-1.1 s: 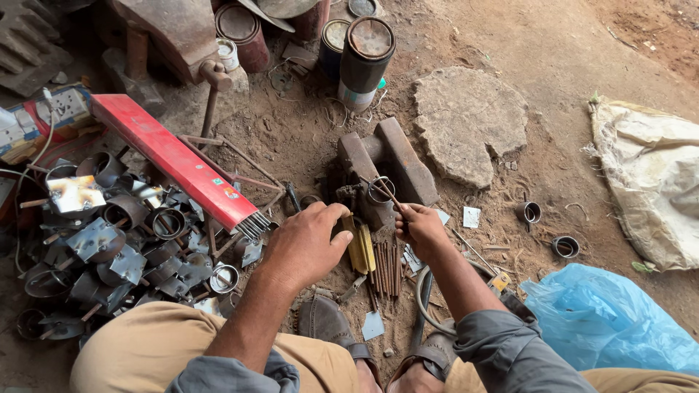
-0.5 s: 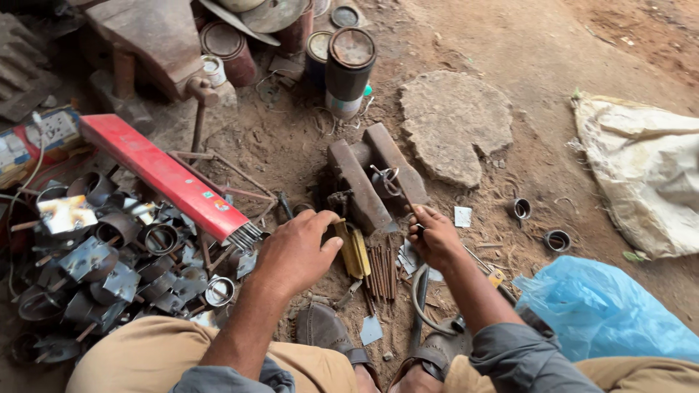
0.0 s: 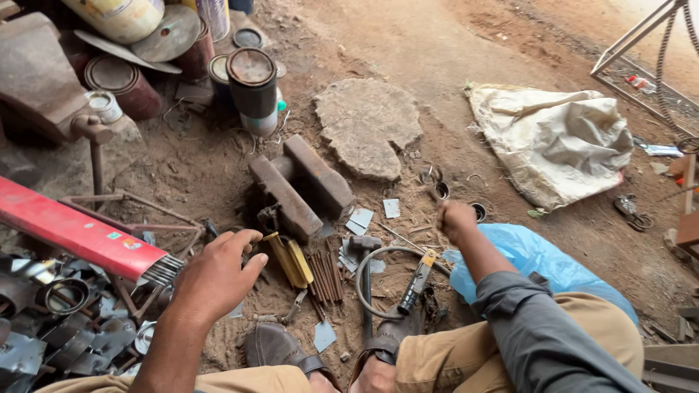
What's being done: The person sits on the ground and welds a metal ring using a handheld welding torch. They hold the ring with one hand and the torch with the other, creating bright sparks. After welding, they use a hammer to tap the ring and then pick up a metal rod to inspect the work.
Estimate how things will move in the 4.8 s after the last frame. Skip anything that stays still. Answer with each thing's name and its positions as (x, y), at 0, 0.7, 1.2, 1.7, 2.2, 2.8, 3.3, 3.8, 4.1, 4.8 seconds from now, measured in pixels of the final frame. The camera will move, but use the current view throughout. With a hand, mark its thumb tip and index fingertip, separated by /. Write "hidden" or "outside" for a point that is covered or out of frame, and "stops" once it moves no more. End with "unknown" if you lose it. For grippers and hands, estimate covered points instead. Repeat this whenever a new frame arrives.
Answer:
welded metal ring with pin: (430, 176) (436, 195) stops
short rusty metal rod: (436, 195) (355, 259) (329, 270) (332, 275) (334, 278) hidden hidden hidden hidden hidden
left hand: (263, 258)/(257, 235) (260, 263)/(252, 242) (258, 263)/(250, 243) (259, 267)/(253, 247) (260, 265)/(251, 244) outside outside outside outside/(123, 390) unknown
right hand: (433, 193)/(430, 196) (368, 260)/(364, 269) (339, 274)/(334, 280) (336, 283)/(335, 278) (341, 281)/(339, 280) (325, 278)/(322, 279) (298, 266)/(295, 262) (302, 275)/(300, 273) (308, 267)/(302, 266) (330, 269)/(328, 270)

